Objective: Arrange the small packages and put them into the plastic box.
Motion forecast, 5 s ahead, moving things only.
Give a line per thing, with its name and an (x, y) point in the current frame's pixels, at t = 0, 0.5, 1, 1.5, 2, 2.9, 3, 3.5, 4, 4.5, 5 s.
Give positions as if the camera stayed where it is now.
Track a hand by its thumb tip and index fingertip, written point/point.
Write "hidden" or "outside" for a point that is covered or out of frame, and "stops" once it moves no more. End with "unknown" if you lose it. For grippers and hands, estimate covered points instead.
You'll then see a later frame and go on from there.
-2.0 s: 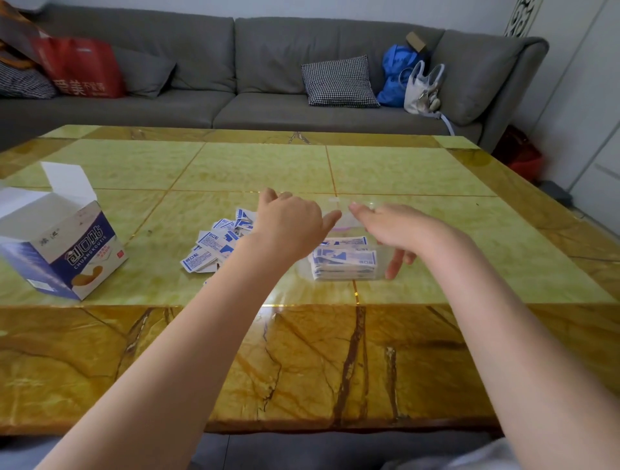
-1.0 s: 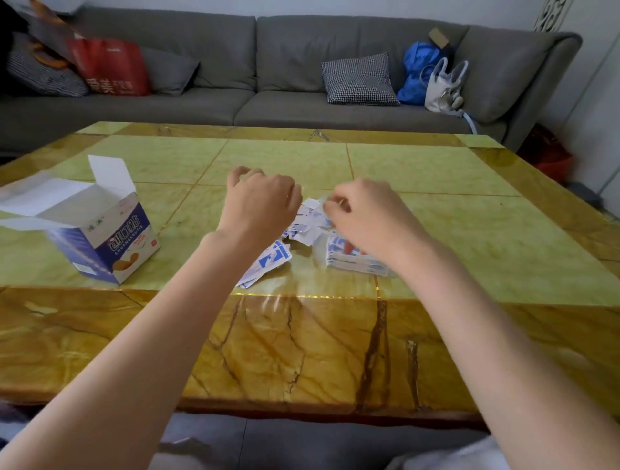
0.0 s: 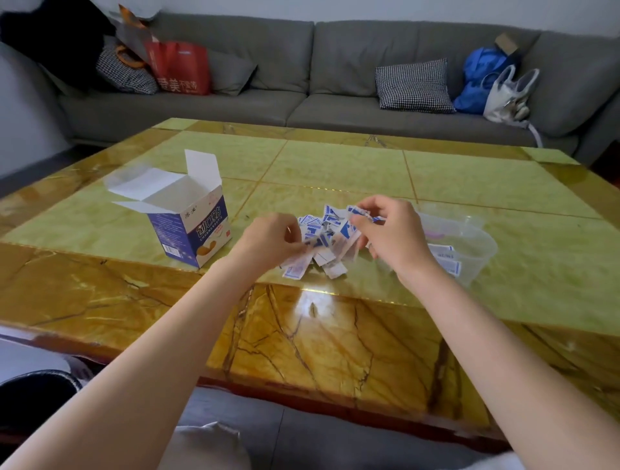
bunch of blue and white bandage packets: (344, 237) (326, 250) (328, 271) (324, 254) (323, 237) (325, 275) (327, 269) (327, 281) (423, 218) (426, 245) (438, 259)
left hand: (305, 243)/(298, 241) (312, 240)/(319, 239) (304, 256)/(294, 248) (316, 261)/(315, 261) (313, 269)/(307, 255) (305, 271)/(301, 269) (306, 272)/(305, 270) (302, 270)/(302, 268) (397, 197)/(390, 181) (446, 195)/(409, 213) (437, 231)/(412, 244)
right hand: (350, 213)/(351, 210) (328, 224)/(323, 216) (336, 271)/(318, 264) (316, 241)/(310, 235) (328, 229)/(316, 225) (349, 275)/(341, 276) (348, 269)/(341, 270) (348, 277)/(340, 281) (441, 212)/(437, 205) (454, 238)/(439, 238) (453, 238)/(438, 242)

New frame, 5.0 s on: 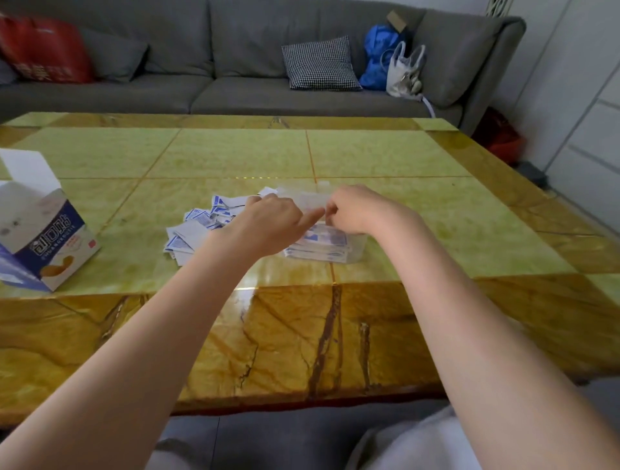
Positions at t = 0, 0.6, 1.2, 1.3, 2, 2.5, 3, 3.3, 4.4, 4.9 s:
bunch of blue and white bandage packets: hidden hidden hidden hidden (203, 255) (201, 241) (214, 241) (212, 226) (228, 221) (239, 195)
left hand: (317, 209)/(301, 224) (322, 203)/(285, 229) (313, 172)/(286, 205) (301, 156)/(276, 193) (199, 270)/(198, 251) (200, 275)/(204, 251) (191, 262)/(187, 261) (189, 252)/(194, 233) (166, 241)/(166, 237) (190, 261)/(203, 259)
right hand: (335, 213)/(325, 219) (323, 207)/(340, 209) (331, 195)/(346, 195) (334, 184)/(349, 193) (201, 265)/(207, 252) (221, 236)/(225, 257) (236, 226)/(212, 221) (241, 229)/(239, 218) (238, 212)/(240, 201) (243, 187)/(256, 164)

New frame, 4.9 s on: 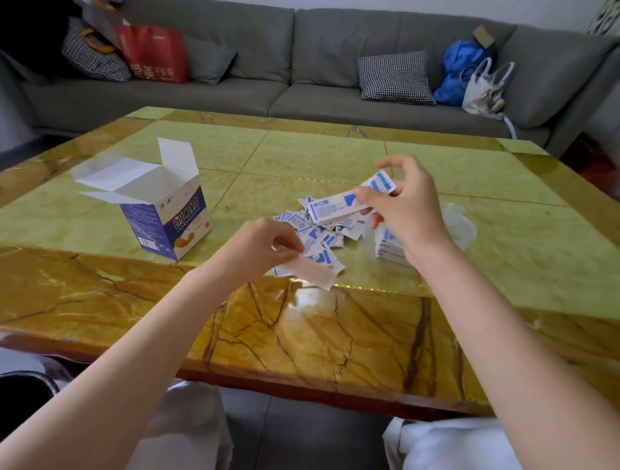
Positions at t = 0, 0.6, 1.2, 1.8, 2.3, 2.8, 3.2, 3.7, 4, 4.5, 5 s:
bunch of blue and white bandage packets: (351, 198) (319, 275) (329, 299) (312, 254) (326, 253) (321, 271) (322, 271) (392, 198) (412, 218) (413, 230) (410, 234)
left hand: (293, 252)/(303, 252) (292, 270)/(296, 258) (314, 274)/(314, 238) (308, 235)/(315, 233) (318, 253)/(314, 241) (304, 270)/(301, 260) (298, 261)/(306, 257) (362, 187)/(359, 187) (394, 189)/(381, 206) (412, 204)/(385, 221) (416, 204)/(382, 226)
right hand: (357, 191)/(372, 172) (348, 271)/(338, 272) (325, 281)/(327, 274) (308, 238)/(314, 235) (328, 246)/(322, 242) (345, 263)/(350, 272) (347, 267)/(332, 271) (420, 193)/(424, 191) (437, 198)/(433, 216) (427, 195)/(429, 216) (421, 201)/(427, 218)

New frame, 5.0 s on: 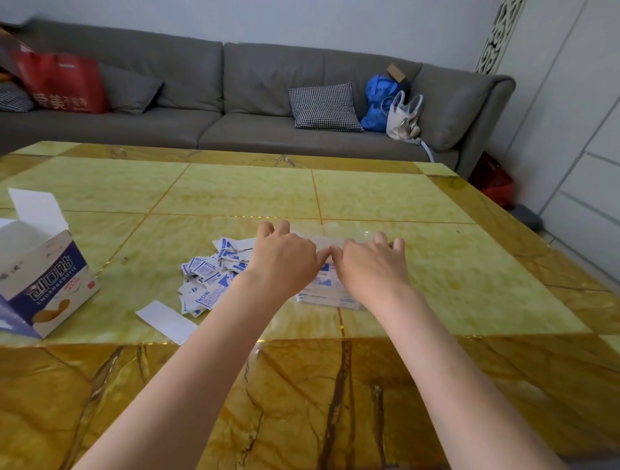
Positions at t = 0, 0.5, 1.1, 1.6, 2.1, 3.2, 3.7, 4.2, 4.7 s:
bunch of blue and white bandage packets: hidden hidden (200, 313) (221, 323) (233, 283) (239, 332) (206, 283) (242, 332) (240, 297)
left hand: (328, 241)/(297, 267) (285, 207)/(279, 223) (171, 330)/(187, 299) (170, 331)/(160, 323) (187, 293)/(184, 278) (217, 306)/(205, 309) (188, 299)/(185, 292) (217, 313)/(239, 284) (214, 280)/(206, 282)
right hand: (333, 237)/(344, 252) (342, 188)/(341, 220) (216, 317)/(197, 295) (240, 307)/(221, 313) (226, 291)/(230, 258) (243, 330)/(242, 331) (211, 282)/(217, 286) (259, 316)/(251, 326) (241, 294)/(233, 297)

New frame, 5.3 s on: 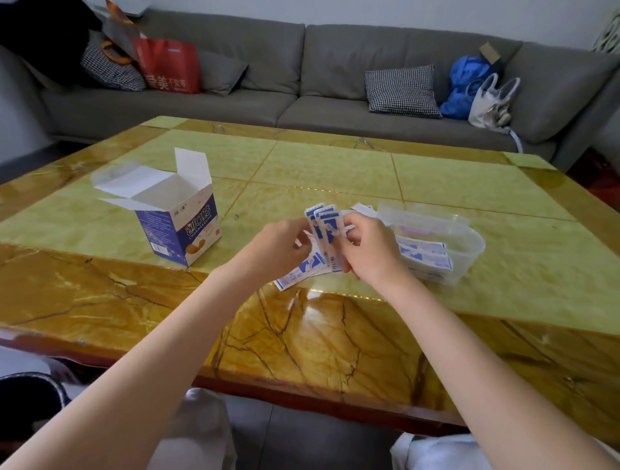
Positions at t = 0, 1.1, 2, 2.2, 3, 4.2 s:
bunch of blue and white bandage packets: (327, 237) (329, 243) (336, 228) (344, 221) (336, 273) (325, 274)
left hand: (307, 242)/(318, 232) (313, 232)/(313, 225) (317, 238)/(316, 233) (309, 250)/(309, 239) (308, 261)/(315, 253) (295, 264)/(299, 260)
right hand: (336, 230)/(332, 229) (325, 248)/(325, 239) (334, 234)/(332, 229) (347, 222)/(350, 205) (352, 277)/(346, 268) (349, 279)/(340, 273)

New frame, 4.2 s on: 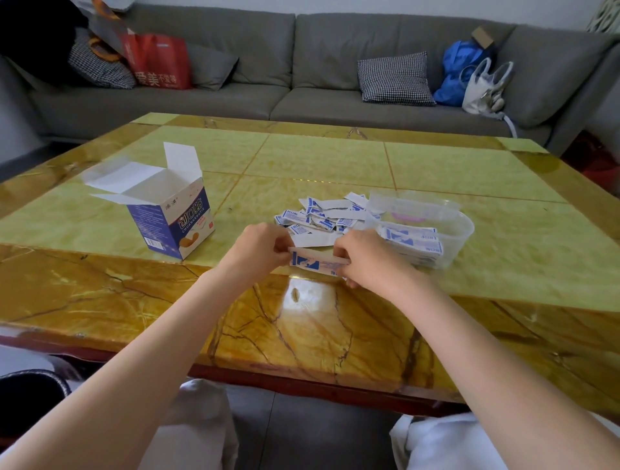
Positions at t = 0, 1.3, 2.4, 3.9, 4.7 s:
bunch of blue and white bandage packets: (318, 262) (423, 221) (424, 225) (413, 228) (413, 228)
bunch of blue and white bandage packets: hidden hidden hidden (323, 243) (333, 231)
left hand: (288, 254)/(292, 250) (406, 198)/(385, 214) (411, 201)/(385, 216) (284, 258)/(287, 239) (293, 230)/(301, 215)
right hand: (341, 266)/(333, 260) (434, 203)/(436, 216) (439, 203)/(440, 220) (317, 251)/(319, 244) (336, 219)/(330, 211)

